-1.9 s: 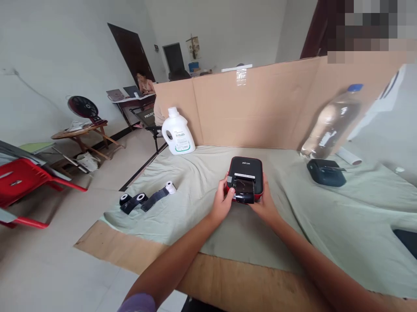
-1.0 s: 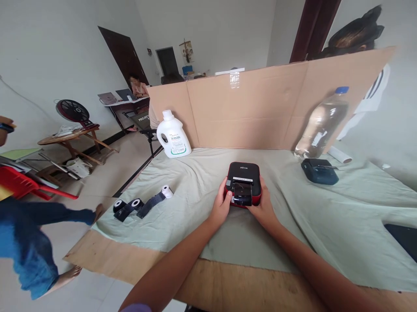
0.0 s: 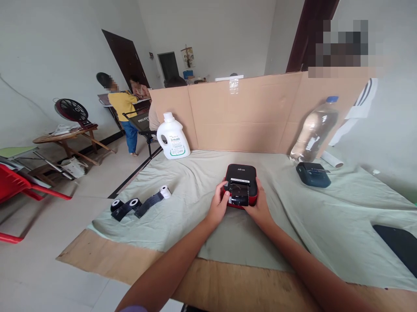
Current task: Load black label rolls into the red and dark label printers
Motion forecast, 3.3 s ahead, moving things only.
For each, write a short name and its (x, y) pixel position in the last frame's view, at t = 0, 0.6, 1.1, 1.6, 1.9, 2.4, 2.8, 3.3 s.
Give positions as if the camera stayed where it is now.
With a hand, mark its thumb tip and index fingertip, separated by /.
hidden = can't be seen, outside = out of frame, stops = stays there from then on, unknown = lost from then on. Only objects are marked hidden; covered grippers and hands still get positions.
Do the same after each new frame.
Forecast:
left hand: (227, 190)/(227, 182) (227, 190)/(227, 182) (227, 191)/(227, 183) (225, 181)/(222, 188) (227, 180)/(219, 188) (224, 182)/(224, 189) (224, 182)/(226, 183) (224, 182)/(225, 184)
right hand: (240, 198)/(256, 177) (241, 199)/(255, 178) (241, 198)/(256, 177) (241, 198)/(256, 177) (241, 198)/(256, 177) (241, 199)/(256, 177) (241, 200)/(252, 177) (259, 181)/(250, 178)

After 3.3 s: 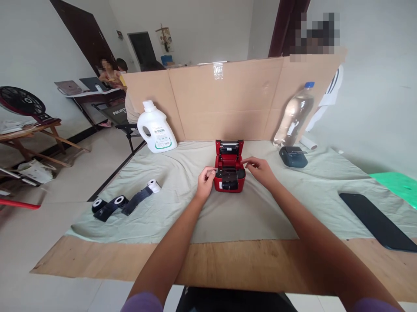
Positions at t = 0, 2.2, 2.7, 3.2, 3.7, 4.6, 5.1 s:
black label roll with long white core: (150, 189) (150, 189) (152, 180) (205, 165) (223, 162) (226, 164) (226, 166)
black label roll with white center: (229, 174) (147, 173) stops
right hand: (248, 166)/(239, 164) (149, 169)/(141, 162) (156, 184)/(151, 180) (204, 162)/(208, 154) (222, 157)/(219, 147) (233, 155)/(228, 150) (231, 164)/(225, 162)

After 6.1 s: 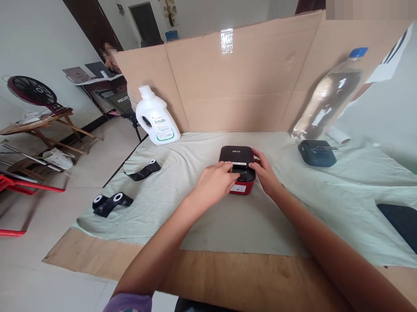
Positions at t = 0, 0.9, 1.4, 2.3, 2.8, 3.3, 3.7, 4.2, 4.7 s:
red and black label printer: (238, 169) (237, 169) (231, 169) (165, 147) stops
black label roll with white center: (150, 168) (150, 168) (150, 168) (150, 168) (152, 169) (147, 188) stops
left hand: (237, 179)/(240, 182) (223, 164)/(222, 151) (214, 167)/(218, 160) (151, 144)/(154, 147) (154, 170)/(155, 164) (149, 189)/(147, 180) (220, 197)/(221, 184) (216, 193)/(216, 180) (219, 196)/(221, 179)
right hand: (250, 162)/(249, 149) (250, 165)/(247, 152) (230, 187)/(237, 165) unknown

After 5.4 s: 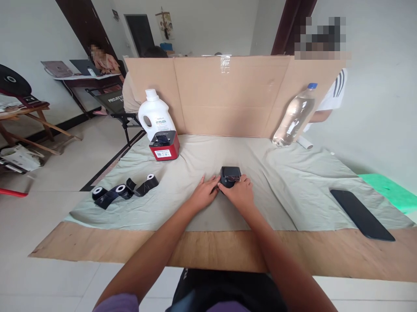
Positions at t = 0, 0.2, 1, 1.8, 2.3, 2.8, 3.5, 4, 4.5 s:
left hand: (216, 190)/(222, 178) (217, 189)/(222, 177) (224, 176)/(222, 181) (221, 175)/(220, 180) (220, 176)/(219, 178) (220, 176)/(218, 178) (225, 171)/(228, 165) (224, 160)/(223, 169) (229, 169)/(228, 170)
right hand: (220, 185)/(237, 179) (222, 193)/(239, 179) (228, 195)/(241, 170) stops

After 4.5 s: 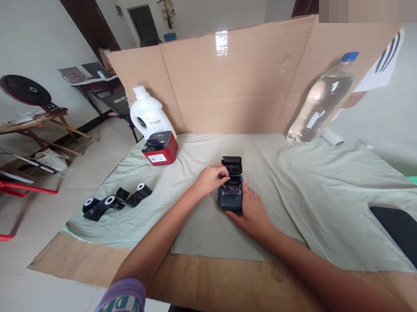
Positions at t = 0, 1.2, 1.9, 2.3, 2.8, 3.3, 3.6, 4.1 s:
black label roll with white center: (141, 192) (141, 192) (141, 192) (139, 189) (132, 185) (219, 184) (227, 186) (228, 185)
thin, nearly empty black label roll: (230, 182) (151, 194) (149, 202) stops
left hand: (228, 177)/(227, 178) (153, 197)/(149, 191) (135, 199)/(135, 188) (141, 189)/(143, 182) (135, 181)/(133, 170) (219, 174)/(213, 165) (222, 180)/(212, 169) (225, 193)/(219, 178)
right hand: (227, 209)/(242, 180) (227, 208)/(238, 181) (229, 208)/(230, 186) (230, 207)/(230, 186) (229, 209)/(230, 187) (233, 181)/(228, 178) (230, 181)/(229, 182) (233, 178)/(229, 175)

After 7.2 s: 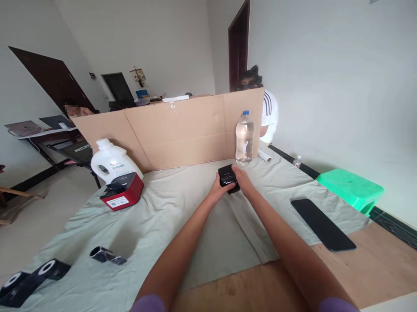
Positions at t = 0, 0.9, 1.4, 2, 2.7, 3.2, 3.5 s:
red and black label printer: (123, 192) (123, 192) (123, 189) (137, 185) (192, 204) stops
small dark label printer: (229, 179) (249, 175) (245, 175) stops
left hand: (235, 185)/(225, 172) (250, 174)/(239, 168) (100, 178)/(90, 177) (117, 185)/(123, 184) (168, 216)/(169, 200) (170, 219)/(169, 202) (170, 220)/(167, 204)

